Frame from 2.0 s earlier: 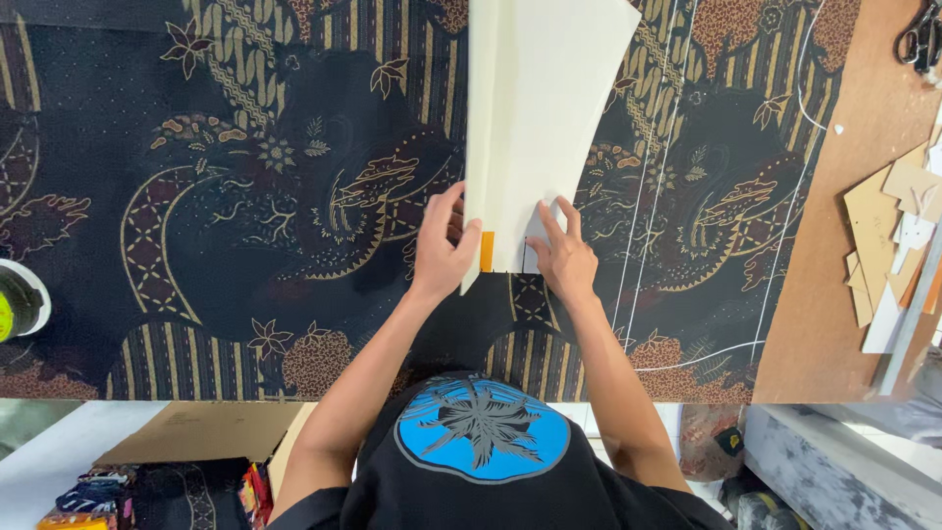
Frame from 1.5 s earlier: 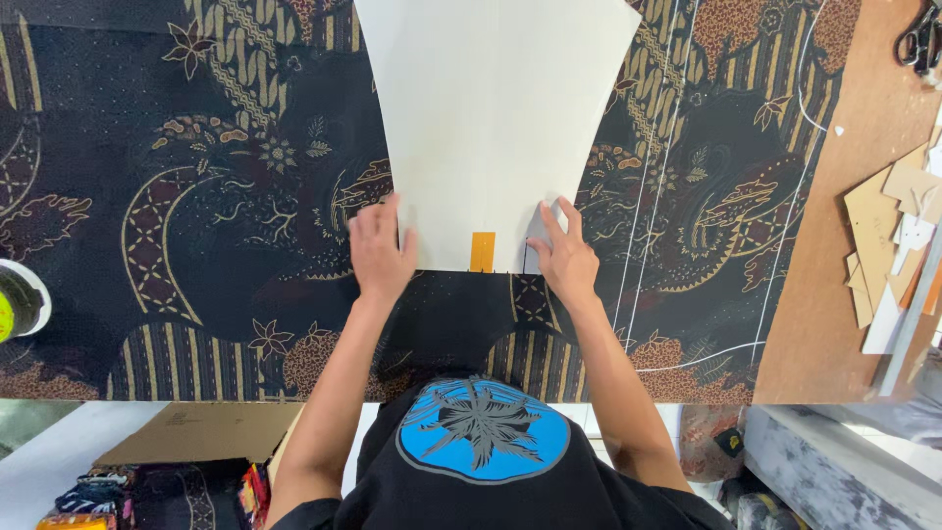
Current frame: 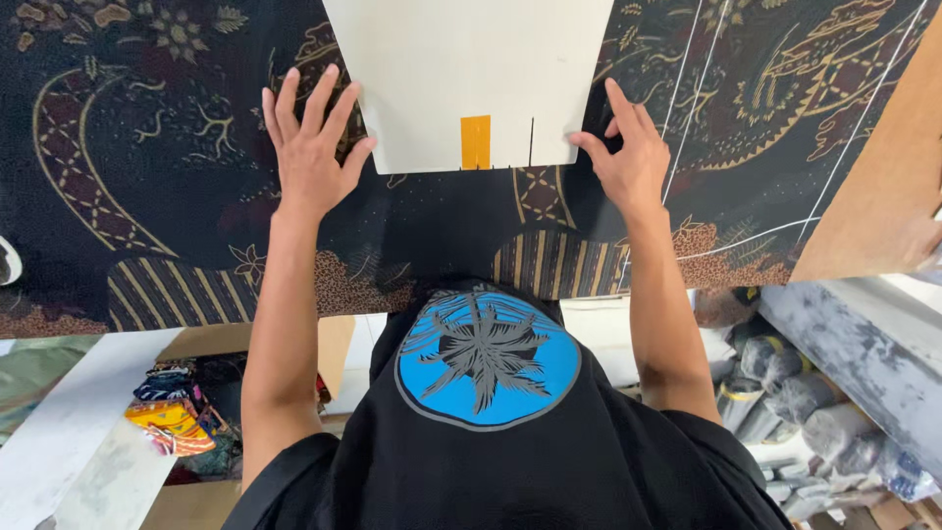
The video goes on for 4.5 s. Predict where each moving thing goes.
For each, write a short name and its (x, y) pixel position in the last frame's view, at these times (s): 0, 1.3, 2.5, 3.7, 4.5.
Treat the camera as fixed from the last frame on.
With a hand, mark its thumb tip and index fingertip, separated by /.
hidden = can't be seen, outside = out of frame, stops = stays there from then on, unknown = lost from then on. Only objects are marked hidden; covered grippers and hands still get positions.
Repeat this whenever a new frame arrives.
cream paper sleeve pattern: (471, 59) (466, 56) outside stops
left hand: (374, 137)/(355, 89) (382, 150)/(358, 93) outside outside outside
right hand: (572, 140)/(614, 84) (557, 139)/(600, 80) (495, 123)/(511, 59) outside outside

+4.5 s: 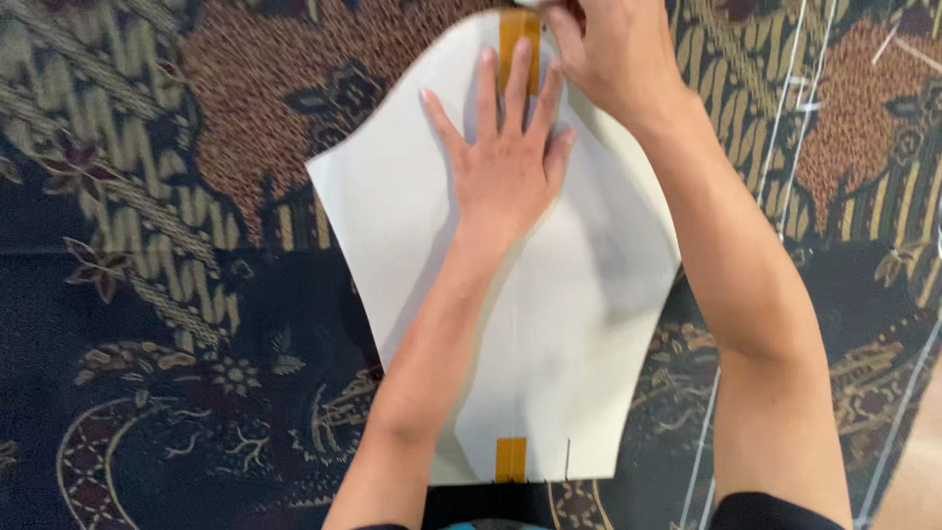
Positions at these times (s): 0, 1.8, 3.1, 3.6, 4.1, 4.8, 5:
white tailor's chalk: (527, 3) (457, 42) hidden hidden hidden (758, 184) (634, 310)
left hand: (566, 132)/(553, 65) (558, 130)/(540, 80) (543, 122)/(529, 72) (545, 130)/(536, 69) (559, 139)/(552, 81) (565, 147)/(564, 92) (553, 150)/(549, 101)
right hand: (560, 9)/(561, 2) (497, 34)/(481, 29) unknown

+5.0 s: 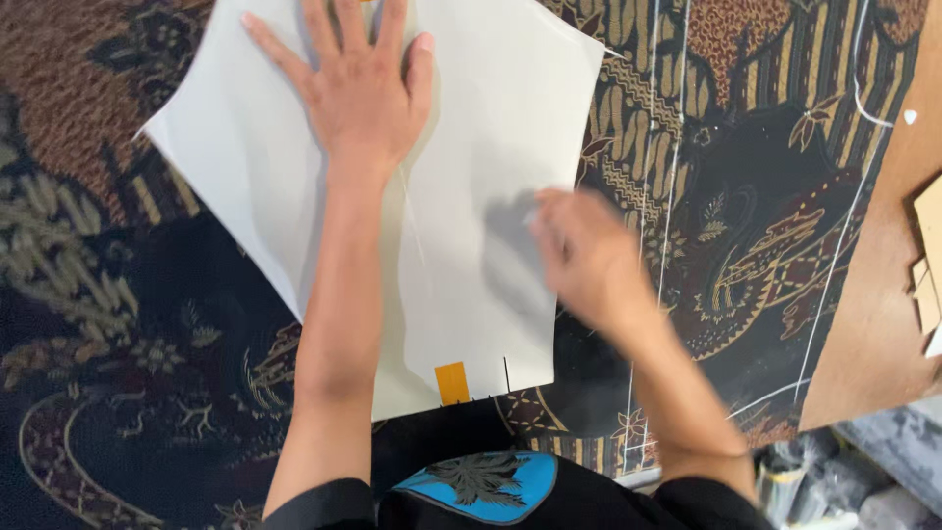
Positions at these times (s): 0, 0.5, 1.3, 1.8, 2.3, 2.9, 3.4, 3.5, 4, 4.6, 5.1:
white tailor's chalk: (531, 219) (525, 271) (553, 281) (565, 166) (556, 261) (546, 357) (519, 453) (489, 452) (442, 446) (538, 437) (468, 432)
left hand: (419, 41)/outside (462, 160)/(461, 116) (519, 338)/(526, 306) (520, 341)/(527, 308) (517, 343)/(525, 309) (515, 351)/(520, 319) (440, 396)/(442, 385) (426, 414)/(431, 401) (429, 415)/(439, 402) (408, 413)/(417, 395) (388, 402)/(395, 368)
right hand: (549, 221)/(552, 213) (528, 276)/(533, 262) (544, 285)/(558, 267) (553, 180)/(568, 166) unknown

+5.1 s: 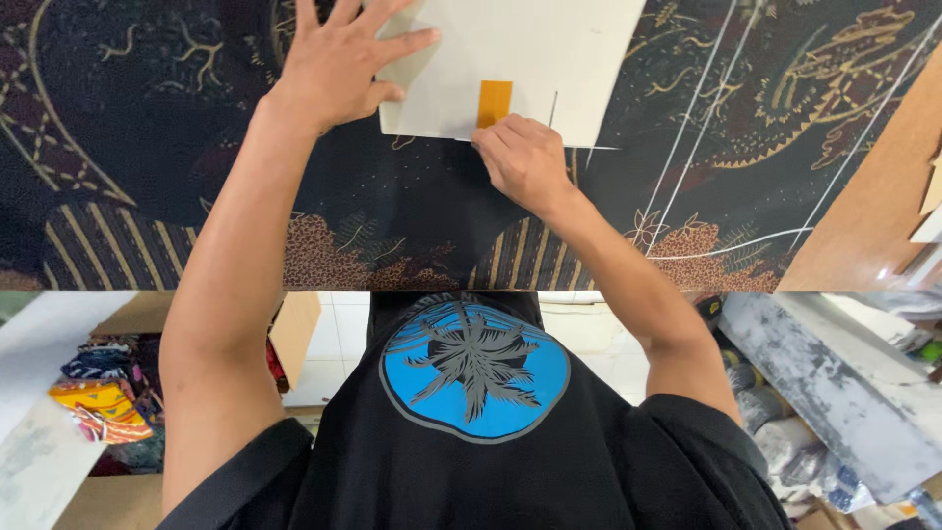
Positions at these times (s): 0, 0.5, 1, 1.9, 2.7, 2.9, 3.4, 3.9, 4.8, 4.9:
white tailor's chalk: (494, 127) (420, 103) (422, 74) (429, 137) (386, 32) (386, 14) hidden hidden (547, 58) (545, 56)
left hand: (397, 96)/(429, 35) (407, 77)/(435, 16) outside outside (488, 96)/(501, 52) (495, 93)/(508, 51) (490, 100)/(509, 62) (480, 98)/(503, 55) (509, 92)/(523, 47) (508, 90)/(523, 47)
right hand: (475, 145)/(476, 142) (423, 112)/(423, 102) (422, 77)/(423, 57) (432, 142)/(438, 122) (387, 40)/outside (385, 24)/outside unknown

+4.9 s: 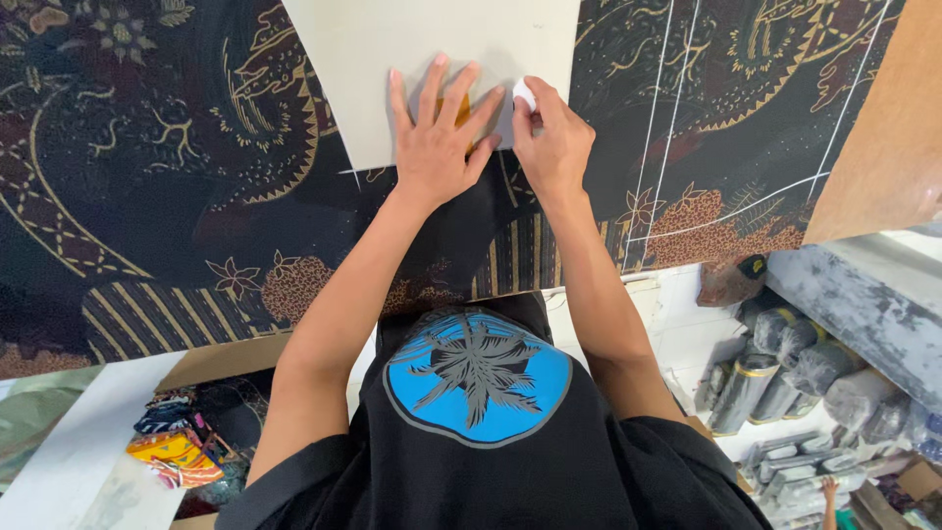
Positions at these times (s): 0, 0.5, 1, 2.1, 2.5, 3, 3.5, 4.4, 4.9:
white tailor's chalk: (524, 94) (528, 142) (505, 143) (474, 152) (472, 158) (471, 150) hidden hidden hidden
left hand: (494, 135)/(499, 92) (489, 135)/(493, 93) (458, 126)/(474, 88) (432, 120)/(470, 88) (424, 124)/(475, 87) (438, 119)/(474, 82) (484, 152)/(527, 112) (395, 409)/(388, 393) (281, 441)/(267, 426)
right hand: (521, 98)/(529, 77) (525, 146)/(535, 128) (502, 146)/(507, 128) (473, 158)/(477, 136) (467, 156)/(470, 136) (472, 151)/(469, 130) (595, 361)/(587, 357) outside outside

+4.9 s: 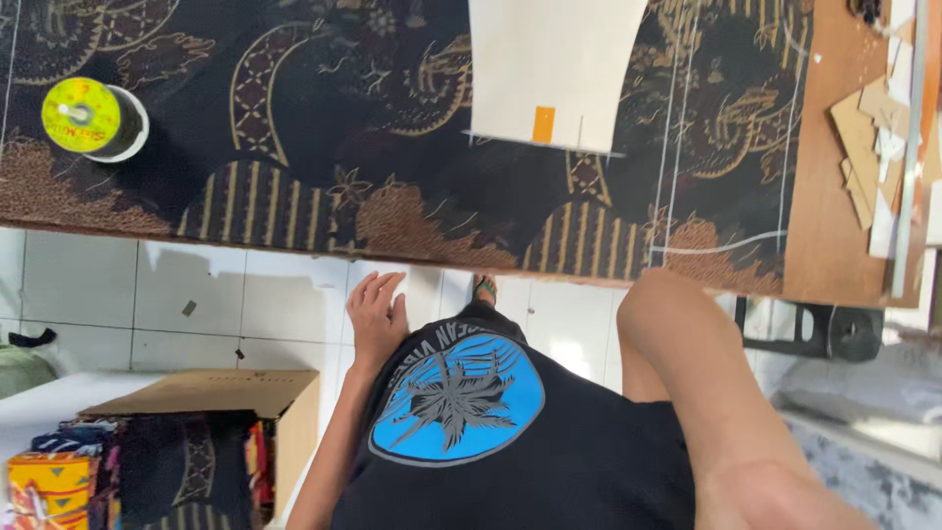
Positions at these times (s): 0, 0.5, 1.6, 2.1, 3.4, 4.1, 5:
cream paper sleeve pattern: (551, 62) (551, 62) (731, 48) (748, 41) outside (581, 19) (567, 16)
round weight with yellow-green top: (91, 119) (91, 119) (356, 141) (193, 26) (153, 73) stops
left hand: (401, 298)/(401, 276) (399, 302)/(397, 284) (365, 175)/(340, 171) (179, 38)/(174, 1) (441, 71)/(447, 37) (417, 145)/(425, 147) (440, 138)/(433, 133)
right hand: (659, 323)/(665, 308) (633, 109)/(643, 95) (672, 131)/(697, 140) (664, 138)/(690, 139) (717, 66)/(732, 44) (588, 128)/(589, 127) (569, 158)/(568, 160)

